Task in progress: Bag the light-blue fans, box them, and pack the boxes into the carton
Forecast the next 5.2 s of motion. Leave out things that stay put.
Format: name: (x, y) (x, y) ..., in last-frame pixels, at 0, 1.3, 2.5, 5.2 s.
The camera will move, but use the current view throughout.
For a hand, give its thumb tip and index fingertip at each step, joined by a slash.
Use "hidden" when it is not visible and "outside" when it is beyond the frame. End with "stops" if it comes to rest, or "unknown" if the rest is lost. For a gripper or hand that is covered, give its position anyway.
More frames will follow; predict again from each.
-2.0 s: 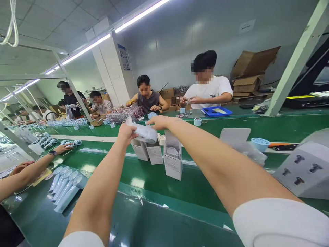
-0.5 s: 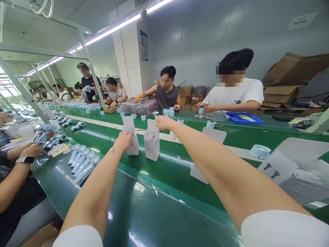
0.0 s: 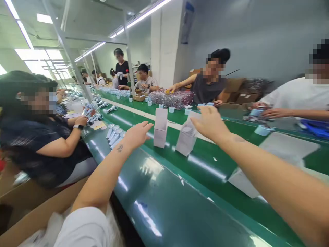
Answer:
light-blue handheld fan: hidden hidden outside (156, 215)
clear plastic bag: hidden (98, 232) (90, 233) (150, 241)
left hand: (146, 139)/(151, 128) (90, 234)/(96, 225) outside (146, 217)/(155, 213)
right hand: (192, 119)/(197, 108) (105, 221)/(106, 224) (99, 225)/(102, 230) unknown

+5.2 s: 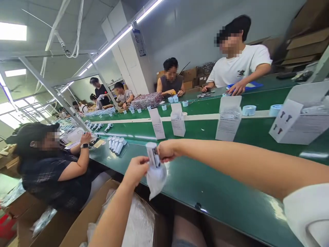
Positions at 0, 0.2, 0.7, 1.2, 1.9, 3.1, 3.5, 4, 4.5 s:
white product box: (157, 125) (157, 125) (157, 125) (162, 132) (159, 129) (164, 121) stops
light-blue handheld fan: (155, 165) (158, 153) (155, 129) (156, 112) (159, 118) hidden hidden hidden hidden
clear plastic bag: (156, 177) (161, 162) (163, 134) (159, 113) (159, 118) hidden hidden hidden hidden
clear plastic bag: hidden hidden hidden hidden hidden hidden (111, 210) (108, 193) (162, 136)
left hand: (150, 167)/(154, 165) (151, 150)/(153, 149) (159, 131)/(157, 127) (144, 107)/(145, 109) (156, 116)/(156, 115) (124, 246)/(122, 245) (109, 214)/(110, 218) (111, 189)/(113, 190) (124, 147)/(123, 148)

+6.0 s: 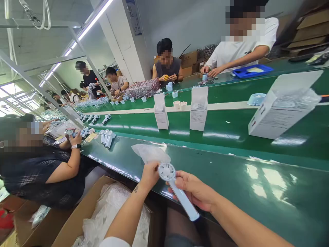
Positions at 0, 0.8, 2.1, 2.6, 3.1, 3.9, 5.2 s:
white product box: hidden outside outside outside (231, 172) (227, 179) (149, 116)
light-blue handheld fan: (177, 190) (198, 197) (215, 155) (219, 151) (293, 144) (265, 169) (146, 110)
light-blue handheld fan: hidden hidden hidden (129, 152) (129, 152) (129, 152) (122, 144)
clear plastic bag: (150, 154) (183, 156) (220, 160) (228, 155) (314, 149) (265, 169) (146, 110)
left hand: (159, 169)/(161, 170) (174, 173)/(174, 178) (223, 161)/(196, 137) (217, 137)/(199, 133) (291, 142)/(266, 124) (242, 161)/(273, 163) (123, 151)/(121, 154)
right hand: (176, 182)/(172, 174) (187, 185)/(186, 172) (226, 146)/(235, 158) outside (280, 151)/(259, 147) (249, 199)/(236, 151) (145, 118)/(148, 110)

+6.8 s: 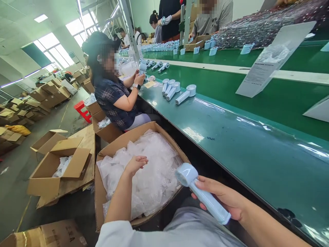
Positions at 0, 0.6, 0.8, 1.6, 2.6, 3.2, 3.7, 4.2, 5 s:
light-blue handheld fan: (202, 192) (198, 201) (216, 207) (269, 234) outside outside hidden hidden hidden
clear plastic bag: hidden (169, 164) (179, 170) (207, 173) (238, 188) (258, 236) outside hidden hidden
left hand: (146, 161)/(146, 159) (177, 172)/(175, 175) (180, 175)/(177, 175) (217, 183)/(221, 188) (235, 228)/(245, 234) outside/(236, 241) outside unknown
right hand: (193, 183)/(192, 182) (192, 195)/(175, 176) (204, 197)/(193, 186) (235, 201)/(228, 199) (257, 231)/(243, 213) outside unknown

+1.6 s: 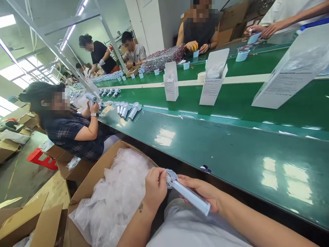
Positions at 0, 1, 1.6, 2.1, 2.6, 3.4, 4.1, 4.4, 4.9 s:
white product box: hidden hidden hidden outside outside outside (288, 154) (281, 151) (279, 140)
light-blue handheld fan: (185, 191) (198, 204) (211, 214) (231, 206) (301, 182) (279, 130) outside outside (265, 114)
clear plastic bag: (157, 169) (178, 169) (197, 196) (231, 206) (309, 187) (290, 136) outside outside (265, 114)
left hand: (164, 173)/(168, 176) (183, 201)/(189, 201) (193, 214)/(189, 211) (250, 240)/(225, 171) (300, 156)/(251, 138) (243, 110)/(249, 108) outside outside (277, 162)/(279, 130)
right hand: (175, 180)/(176, 181) (191, 193)/(189, 185) (207, 205)/(220, 210) (243, 210)/(226, 197) unknown

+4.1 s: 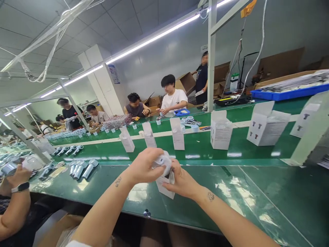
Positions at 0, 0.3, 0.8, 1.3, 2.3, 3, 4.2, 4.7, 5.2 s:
white product box: (166, 184) (164, 183) (164, 176) (143, 167) (114, 145) (119, 143) stops
light-blue handheld fan: (163, 163) (167, 158) (150, 163) (138, 167) hidden hidden hidden hidden hidden
light-blue handheld fan: hidden hidden hidden (89, 192) (89, 192) (89, 192) (89, 192) (94, 190) outside
clear plastic bag: (163, 163) (167, 158) (150, 163) (138, 167) hidden hidden hidden hidden hidden
clear plastic bag: hidden hidden hidden hidden hidden hidden outside outside (88, 244)
left hand: (160, 165)/(162, 156) (166, 160)/(162, 156) (168, 191)/(162, 170) (137, 175)/(139, 169) (109, 146)/(111, 144) outside outside (75, 246)/outside (86, 235)/(89, 238)
right hand: (166, 182)/(167, 166) (167, 185)/(167, 164) (166, 184)/(165, 159) (141, 170)/(138, 162) (131, 163)/(129, 164) (97, 228)/(93, 232) (72, 241)/(75, 244) (90, 191)/(102, 179) outside/(97, 244)

